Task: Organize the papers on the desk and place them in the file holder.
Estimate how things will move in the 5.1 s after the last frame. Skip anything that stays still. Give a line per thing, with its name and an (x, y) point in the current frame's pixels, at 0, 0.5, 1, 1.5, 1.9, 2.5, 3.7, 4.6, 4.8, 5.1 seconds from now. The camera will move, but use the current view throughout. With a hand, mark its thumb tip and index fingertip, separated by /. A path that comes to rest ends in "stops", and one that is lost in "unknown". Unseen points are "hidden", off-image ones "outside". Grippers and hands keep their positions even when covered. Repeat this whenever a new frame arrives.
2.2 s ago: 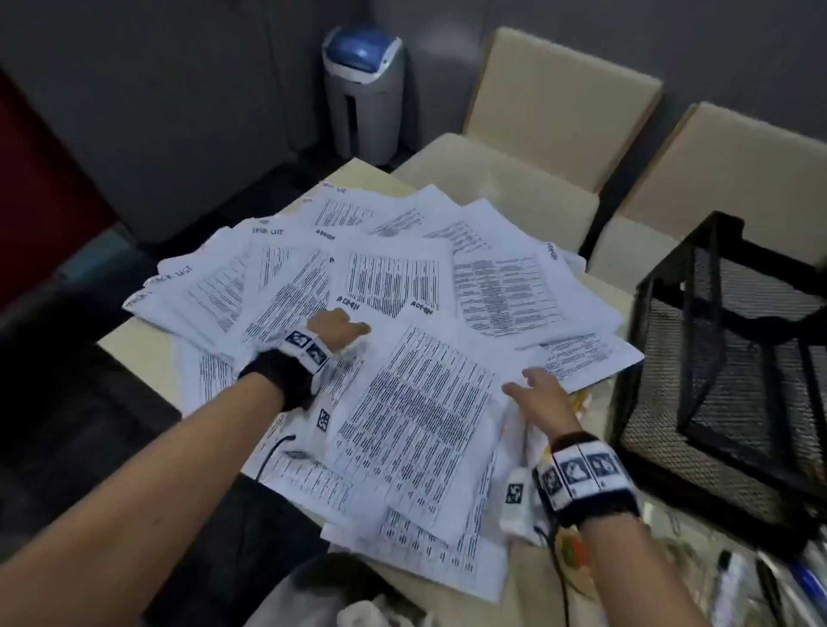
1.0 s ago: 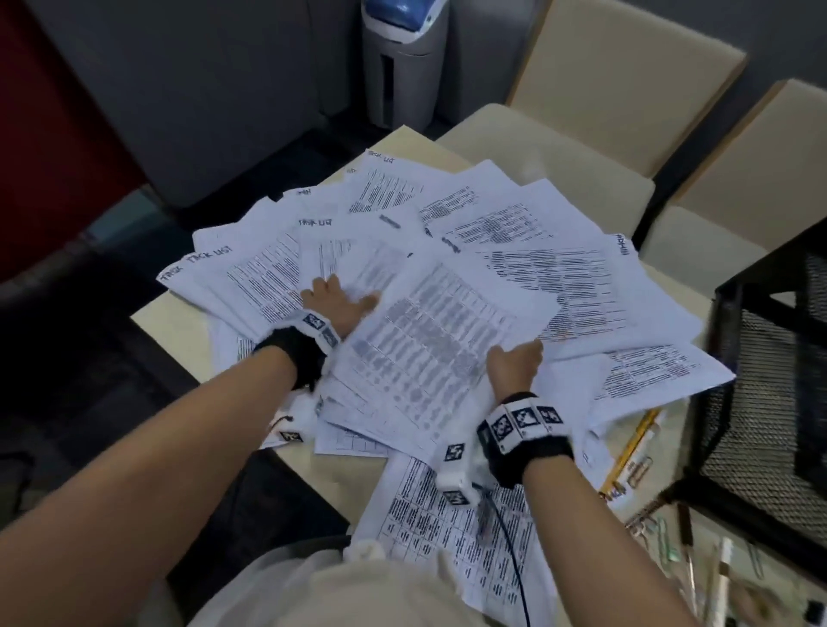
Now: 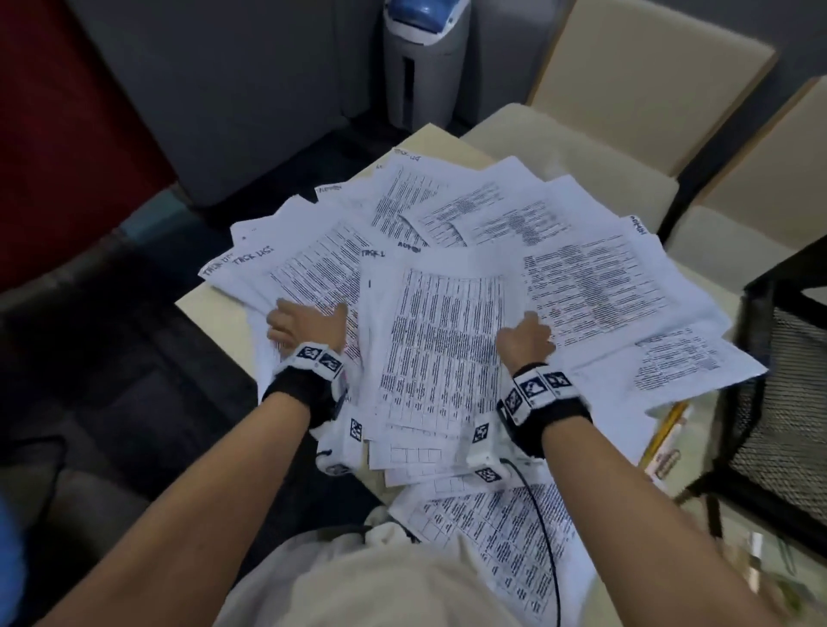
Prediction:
stack of printed papers: (439, 349) (476, 361) (443, 338) (606, 125) (519, 277) (589, 265) outside stops
stack of printed papers: hidden hidden hidden hidden hidden hidden hidden (510, 374) (444, 412) (444, 422)
left hand: (343, 303)/(282, 305) (367, 323)/(364, 337) (395, 336)/(388, 341) (532, 166)/(532, 126) (500, 253)/(488, 233) (543, 266)/(533, 269) (805, 370)/(779, 329) (412, 469)/(418, 458) (405, 354)/(382, 353) (406, 378)/(354, 333)
right hand: (509, 335)/(527, 316) (553, 364)/(566, 345) (503, 353)/(536, 336) (665, 213)/(719, 170) (597, 309)/(620, 273) (662, 347)/(667, 337) outside (617, 345)/(605, 341) (521, 355)/(514, 353) (530, 362)/(570, 318)

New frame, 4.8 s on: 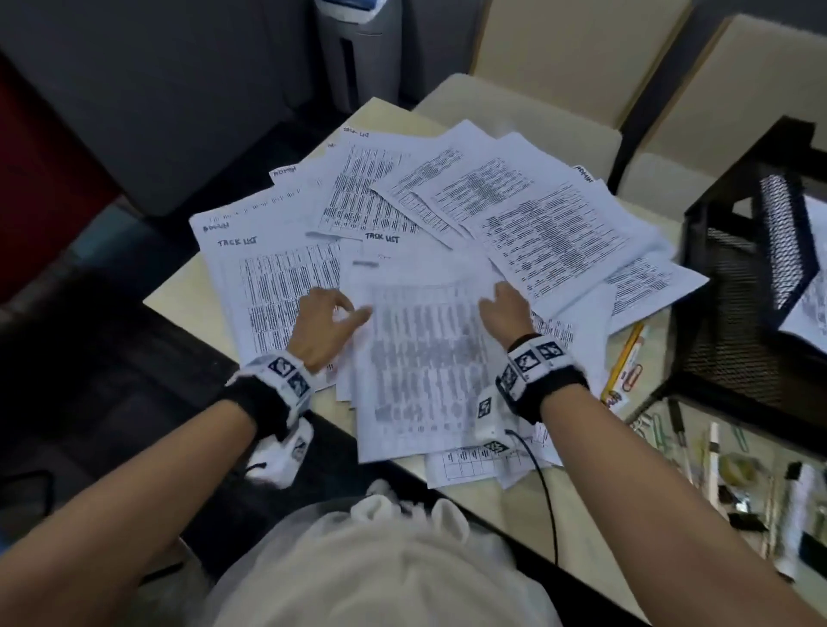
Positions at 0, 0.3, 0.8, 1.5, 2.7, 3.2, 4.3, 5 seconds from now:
stack of printed papers: (424, 362) (428, 376) (415, 373) (477, 332) (663, 156) (574, 265) outside outside
left hand: (378, 309)/(356, 316) (384, 338)/(327, 304) (397, 334)/(344, 300) (387, 249)/(372, 306) (604, 166)/(573, 149) (606, 233)/(561, 207) outside/(825, 236) (724, 225)/(703, 187)
right hand: (488, 299)/(482, 299) (498, 307)/(530, 261) (548, 324)/(555, 325) (588, 370)/(598, 353) (784, 223)/outside (636, 277)/(664, 264) outside outside

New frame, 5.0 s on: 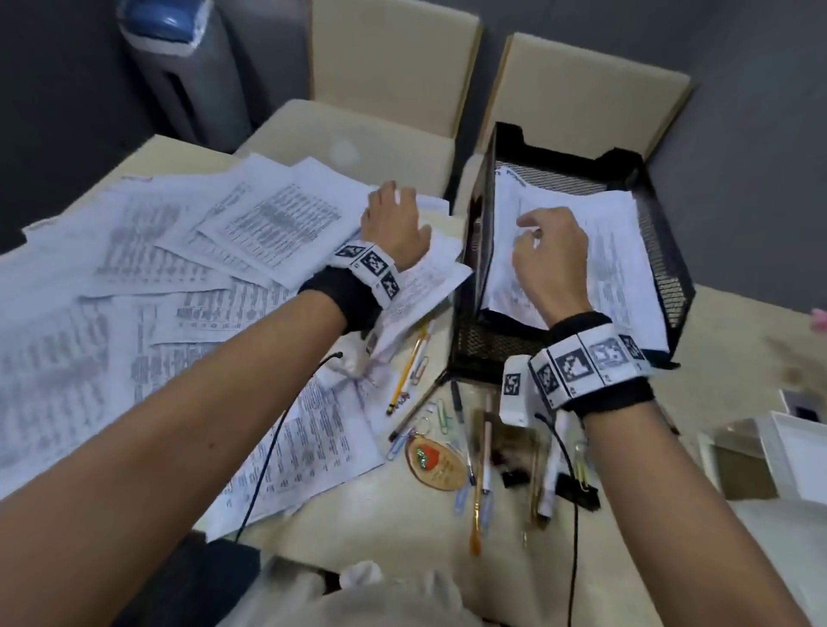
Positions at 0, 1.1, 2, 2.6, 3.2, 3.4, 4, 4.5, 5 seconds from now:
stack of printed papers: hidden (380, 208) (275, 308) (287, 279) (294, 270) (255, 338) (233, 114) (260, 267) (392, 144)
left hand: (422, 225)/(408, 193) (259, 310)/(248, 279) (187, 312)/(185, 311) (118, 306)/(92, 305) (142, 337)/(124, 345) (169, 336)/(145, 352) (75, 157)/(75, 142) (168, 229)/(164, 212) (298, 130)/(299, 117)
right hand: (534, 231)/(520, 217) (423, 228)/(424, 221) (303, 316)/(328, 308) (321, 279)/(318, 277) (316, 285)/(326, 284) (281, 345)/(307, 325) (248, 157)/(283, 144) (326, 268)/(334, 228) (452, 284)/(454, 276)

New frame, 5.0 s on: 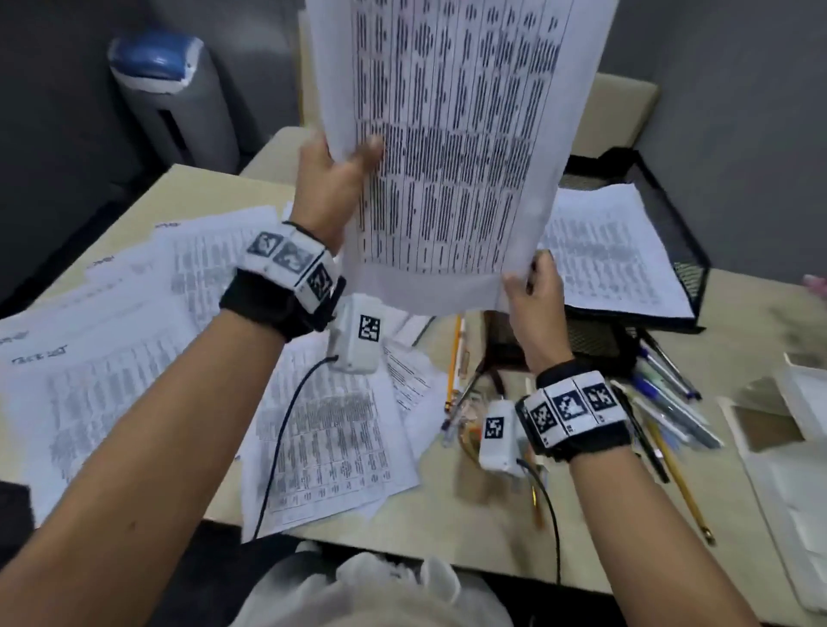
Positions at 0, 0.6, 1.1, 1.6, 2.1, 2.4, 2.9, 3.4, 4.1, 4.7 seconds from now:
stack of printed papers: (446, 149) (600, 235) (587, 248) stops
stack of printed papers: hidden (396, 257) (396, 257) (396, 257) (385, 296) (366, 261) (387, 319) (426, 221) (320, 302) (346, 313)
left hand: (378, 138)/(378, 127) (550, 273)/(549, 250) (469, 247)/(456, 207) (304, 399)/(227, 357) (261, 368)/(244, 338) (271, 360)/(257, 336) (314, 346)/(321, 306) (340, 377)/(325, 335) (268, 216)/(264, 210) (277, 283)/(255, 280)
right hand: (508, 270)/(511, 262) (666, 291)/(678, 268) (589, 229)/(580, 200) (383, 344)/(383, 314) (406, 366)/(381, 359) (435, 300)/(413, 284) (428, 369)/(417, 371) (481, 244)/(490, 210) (405, 314)/(417, 313) (394, 287)/(395, 279)

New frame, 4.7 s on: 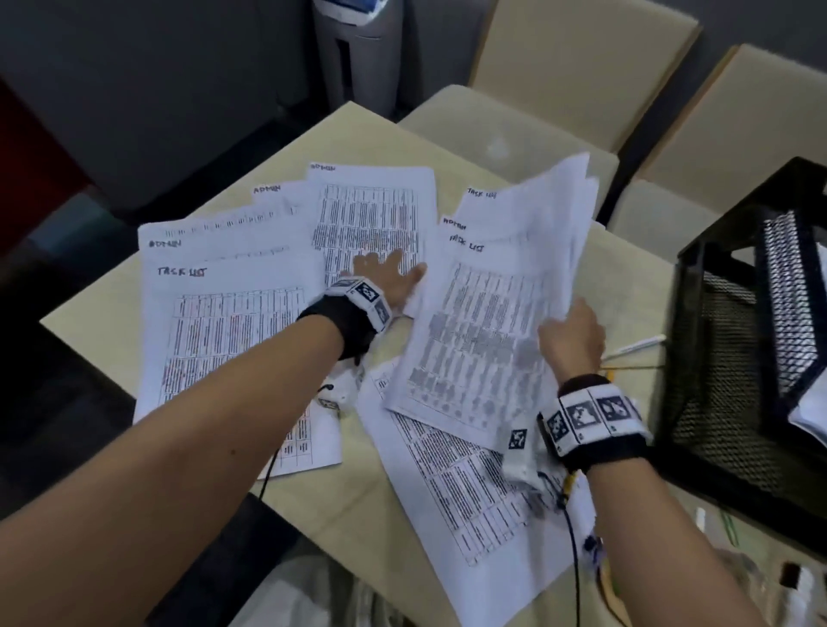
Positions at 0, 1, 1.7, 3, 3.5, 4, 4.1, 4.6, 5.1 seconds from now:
stack of printed papers: (485, 330) (395, 298) (649, 233) (579, 308) (711, 456) (722, 454) (711, 447) (758, 445) (758, 445)
stack of printed papers: (226, 343) (226, 343) (226, 343) (226, 343) (226, 343) (226, 343) (226, 343) (315, 369) (319, 366)
left hand: (421, 270)/(394, 256) (325, 298)/(289, 247) (596, 204)/(524, 170) (559, 272)/(549, 277) (717, 442)/(699, 419) (714, 442)/(696, 422) (711, 423)/(684, 388) (332, 343)/(284, 303) (334, 371)/(275, 323)
right hand: (559, 323)/(559, 311) (428, 306)/(443, 295) (715, 289)/(760, 268) (699, 431)/(694, 409) outside outside outside (524, 425)/(555, 407) (639, 364)/(638, 358)

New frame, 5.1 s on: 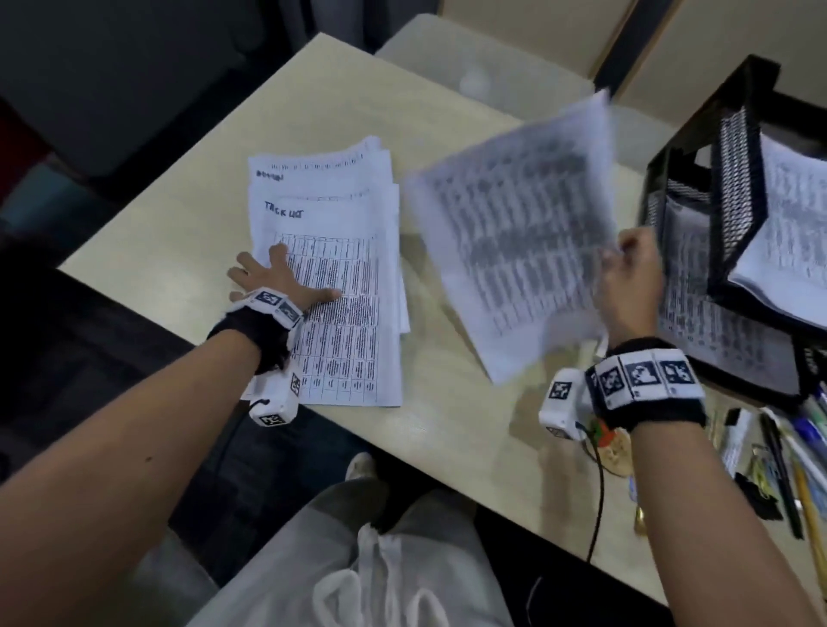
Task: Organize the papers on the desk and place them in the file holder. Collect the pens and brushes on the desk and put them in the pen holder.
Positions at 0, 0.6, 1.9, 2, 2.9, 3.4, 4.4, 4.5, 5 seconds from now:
stack of printed papers: (329, 284) (407, 291) (576, 281) (633, 300) (714, 342) (710, 322) stops
thin gold paintbrush: (475, 214) (475, 214) (475, 214) (475, 214) (475, 214) (419, 202) (491, 221) (487, 198) (451, 241)
yellow pencil: (587, 293) (587, 293) (587, 293) (587, 293) (587, 293) (587, 293) (587, 293) (587, 293) (574, 323)
left hand: (342, 291)/(281, 255) (352, 252)/(353, 293) (544, 256)/(525, 257) (607, 280)/(580, 281) (662, 305)/(647, 274) (420, 231)/(391, 211) (505, 199)/(512, 220) (498, 192)/(503, 214) (471, 239)/(483, 242)
right hand: (608, 249)/(607, 243) (461, 303)/(477, 300) (629, 397)/(619, 369) (685, 416)/(676, 389) (780, 380)/(801, 376) (540, 298)/(530, 283) (551, 274)/(530, 269) (582, 283)/(567, 269) (538, 297)/(530, 294)

